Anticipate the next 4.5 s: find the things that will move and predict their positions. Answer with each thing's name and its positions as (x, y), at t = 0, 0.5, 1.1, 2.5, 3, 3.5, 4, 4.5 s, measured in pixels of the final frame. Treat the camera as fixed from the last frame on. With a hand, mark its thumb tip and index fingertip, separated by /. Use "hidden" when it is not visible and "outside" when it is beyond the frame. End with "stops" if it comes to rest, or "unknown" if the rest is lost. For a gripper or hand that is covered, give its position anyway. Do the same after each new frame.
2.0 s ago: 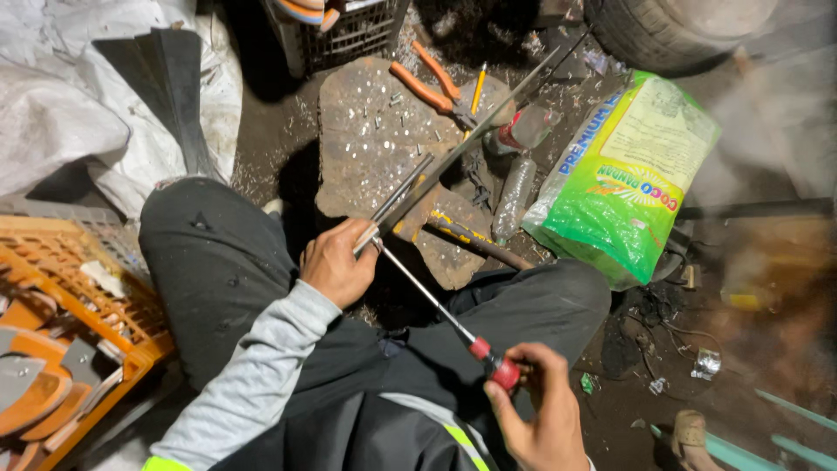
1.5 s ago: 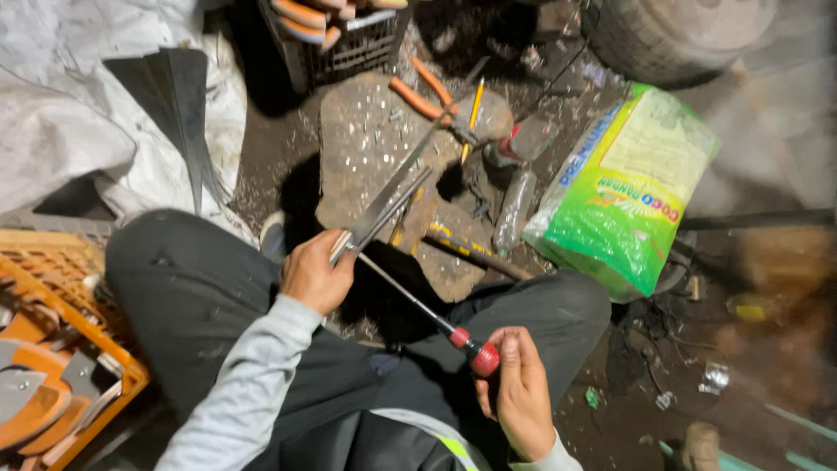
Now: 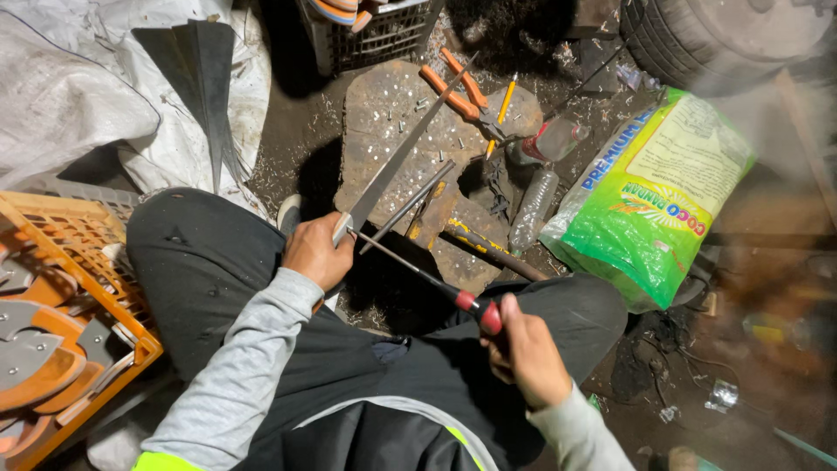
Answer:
red and black screwdriver: (439, 285) (439, 280) (444, 267) (440, 281) (372, 268) (370, 296) (372, 290) (447, 316)
tapered steel saw blade: (399, 154) (399, 154) (405, 148) (404, 144) (484, 247) (489, 272) (490, 272) (448, 182)
orange and grey saw handle: (328, 254) (330, 253) (333, 254) (329, 250) (302, 315) (320, 357) (328, 360) (319, 287)
left hand: (350, 233)/(347, 228) (354, 231)/(351, 223) (356, 236)/(348, 213) (357, 227)/(349, 211) (383, 297)/(381, 291) (374, 309)/(374, 346) (385, 341)/(392, 338) (367, 271)/(372, 261)
right hand: (507, 300)/(487, 336) (486, 325)/(500, 291) (499, 320)/(515, 289) (503, 299)/(493, 325) (444, 276)/(441, 246) (442, 310)/(439, 293) (432, 309)/(435, 289) (467, 362)/(472, 333)

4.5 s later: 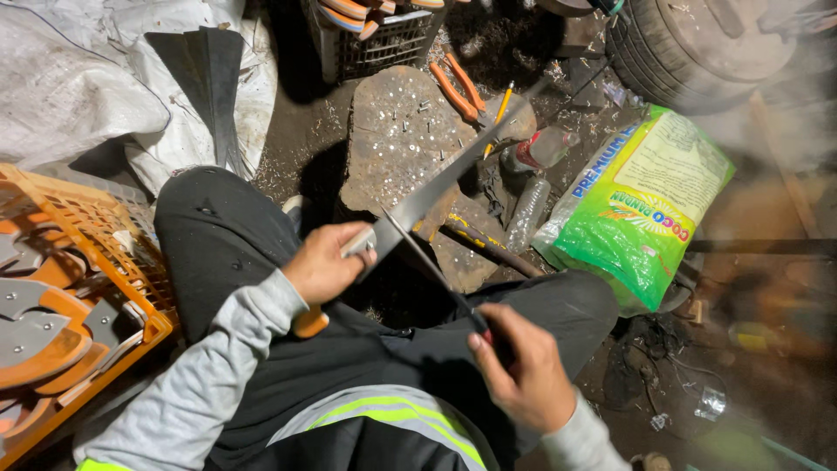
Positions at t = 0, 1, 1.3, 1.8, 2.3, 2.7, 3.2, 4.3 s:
red and black screwdriver: (452, 293) (438, 311) (440, 315) (439, 313) (446, 310) (450, 328) (458, 326) (458, 321)
tapered steel saw blade: (451, 174) (441, 160) (439, 157) (438, 159) (432, 165) (442, 184) (466, 177) (440, 181)
orange and grey saw handle: (327, 272) (333, 260) (333, 263) (334, 261) (339, 262) (351, 269) (350, 273) (343, 268)
left hand: (373, 258)/(377, 249) (370, 239)/(374, 217) (373, 240)/(377, 224) (373, 239)/(377, 225) (370, 242)/(376, 230) (376, 254)/(383, 239) (375, 258)/(379, 246) (370, 251)/(370, 246)
right hand: (471, 337)/(476, 308) (457, 352)/(459, 317) (456, 353)/(458, 320) (456, 351)/(459, 315) (477, 356)/(481, 323) (480, 365)/(474, 351) (496, 354)/(487, 349) (520, 376)/(516, 358)

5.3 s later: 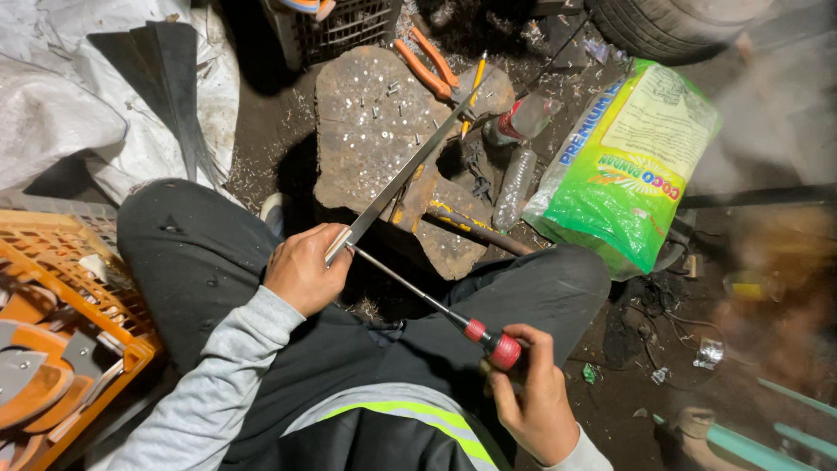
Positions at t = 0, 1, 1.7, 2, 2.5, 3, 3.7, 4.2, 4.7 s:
red and black screwdriver: (443, 309) (438, 331) (435, 322) (434, 315) (429, 318) (440, 315) (404, 278) (405, 243) (468, 198)
tapered steel saw blade: (415, 164) (426, 169) (409, 145) (414, 153) (389, 143) (413, 151) (468, 181) (468, 235) (546, 249)
orange and grey saw handle: (320, 264) (327, 274) (316, 267) (321, 268) (312, 266) (319, 264) (348, 301) (330, 318) (365, 306)
left hand: (346, 246)/(347, 240) (353, 258)/(349, 253) (337, 251)/(338, 245) (342, 253)/(339, 245) (331, 248)/(331, 227) (338, 253)/(335, 241) (380, 292)/(391, 261) (374, 300)/(391, 285) (396, 319)/(414, 259)
right hand: (507, 365)/(510, 346) (475, 383)/(485, 357) (488, 381)/(500, 348) (510, 337)/(482, 371) (498, 359)/(485, 369) (480, 360)/(488, 331) (407, 289)/(423, 284) (450, 268)/(456, 239) (510, 245)/(527, 214)

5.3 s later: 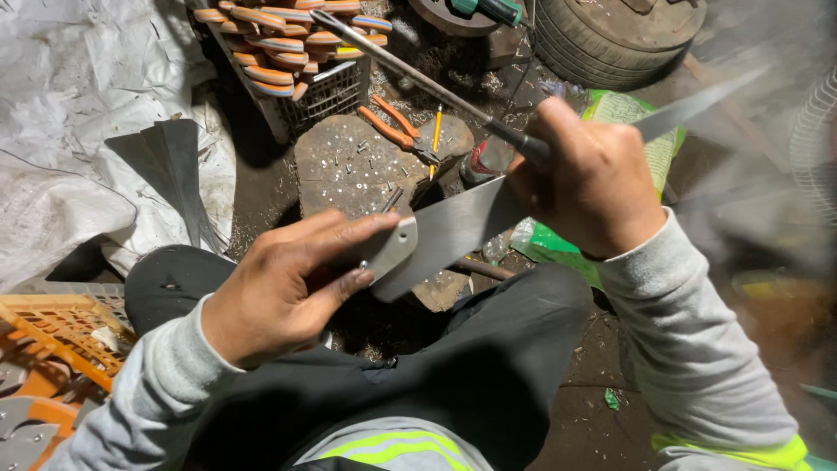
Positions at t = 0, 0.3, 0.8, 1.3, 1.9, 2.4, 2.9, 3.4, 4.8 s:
red and black screwdriver: (464, 107) (482, 97) (442, 112) (434, 120) (434, 119) (469, 105) (533, 157) (498, 149) (483, 194)
tapered steel saw blade: (543, 181) (552, 179) (528, 186) (525, 183) (521, 185) (514, 185) (516, 238) (459, 209) (262, 108)
orange and grey saw handle: (333, 281) (326, 274) (331, 267) (325, 269) (322, 270) (297, 254) (298, 149) (307, 138) (307, 138)
left hand: (361, 277)/(392, 216) (355, 277)/(381, 219) (356, 275)/(380, 218) (356, 274)/(376, 222) (357, 275)/(375, 223) (321, 262)/(331, 214) (316, 145)/(310, 119) (372, 219)/(375, 191) (253, 58)/(245, 41)
right hand: (525, 155)/(547, 140) (532, 151)/(554, 136) (502, 166)/(523, 147) (497, 162)/(515, 148) (497, 165)/(518, 150) (525, 153)/(548, 133) (536, 211)/(544, 214) (478, 189)/(484, 194) (483, 211)/(489, 201)

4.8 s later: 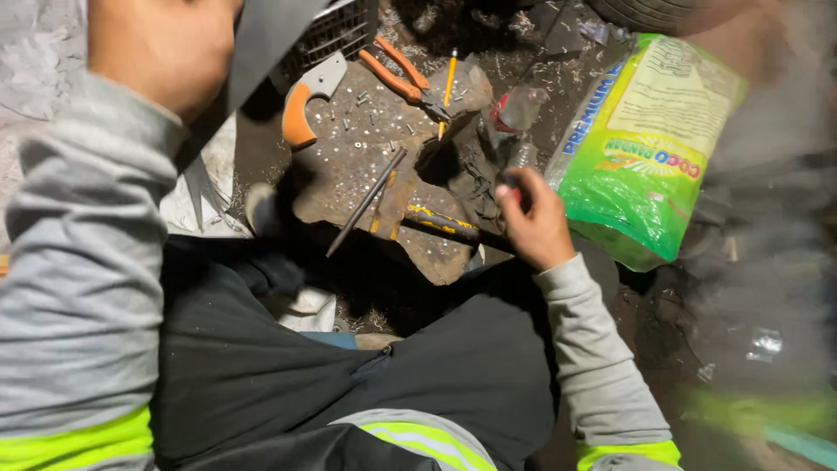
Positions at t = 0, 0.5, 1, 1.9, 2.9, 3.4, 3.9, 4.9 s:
tapered steel saw blade: (242, 72) (288, 252) (270, 269) (285, 260) (362, 211) stops
yellow-handled hammer: (434, 222) (434, 222) (423, 229) (436, 227) (449, 223) (451, 214) stops
dark metal punch rod: (366, 201) (366, 201) (346, 199) (267, 241) (275, 172) (335, 142) stops
left hand: (229, 2)/outside (292, 223)/(289, 217) (358, 241)/(353, 220) (283, 239)/(273, 231) (288, 179)/(282, 193) (321, 119)/(331, 168) (323, 123)/(333, 166) (313, 121)/(327, 163)
right hand: (502, 190)/(509, 178) (498, 207)/(505, 199) (442, 257)/(464, 220) (443, 244)/(461, 235) (445, 247)/(463, 243) (447, 245)/(465, 243) (448, 246)/(466, 243) (447, 241)/(463, 236)

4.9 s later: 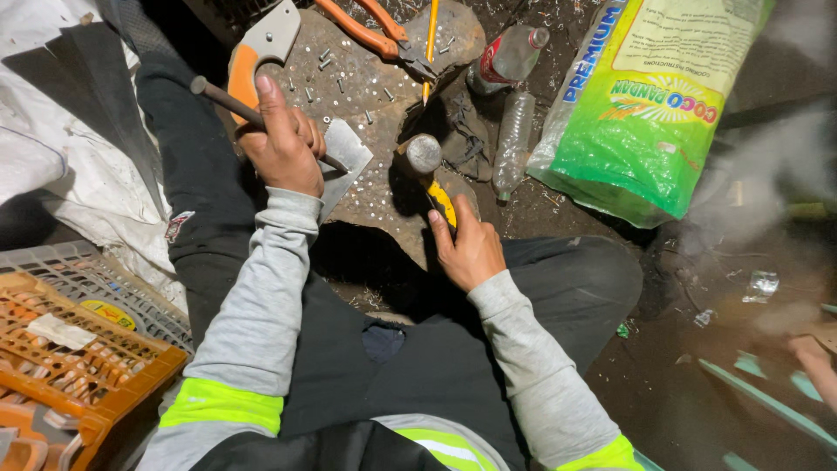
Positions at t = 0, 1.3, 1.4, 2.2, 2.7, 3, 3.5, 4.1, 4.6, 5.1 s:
tapered steel saw blade: (324, 199) (324, 199) (324, 199) (324, 199) (324, 199) (324, 199) (214, 258) (243, 252) (269, 270) (269, 270)
yellow-handled hammer: (437, 195) (436, 196) (437, 194) (418, 146) (667, 206) (497, 199) (488, 284) (460, 294) stops
dark metal punch rod: (265, 124) (275, 130) (281, 130) (355, 141) (363, 141) (323, 125) (262, 186) (296, 193) (289, 143) (298, 124)
left hand: (260, 83)/(285, 134) (277, 90)/(301, 143) (288, 93)/(306, 145) (364, 126)/(369, 128) (372, 116)/(371, 135) (336, 94)/(340, 118) (280, 182)/(255, 166) (312, 215)/(275, 175) (318, 147)/(305, 156) (304, 82)/(321, 143)
right hand: (433, 214)/(450, 207) (432, 216)/(451, 208) (433, 215)/(451, 212) (418, 195)/(451, 200) (421, 234)/(453, 236) (493, 234)/(499, 253) (488, 308)/(492, 325) (461, 319)/(476, 331) stops

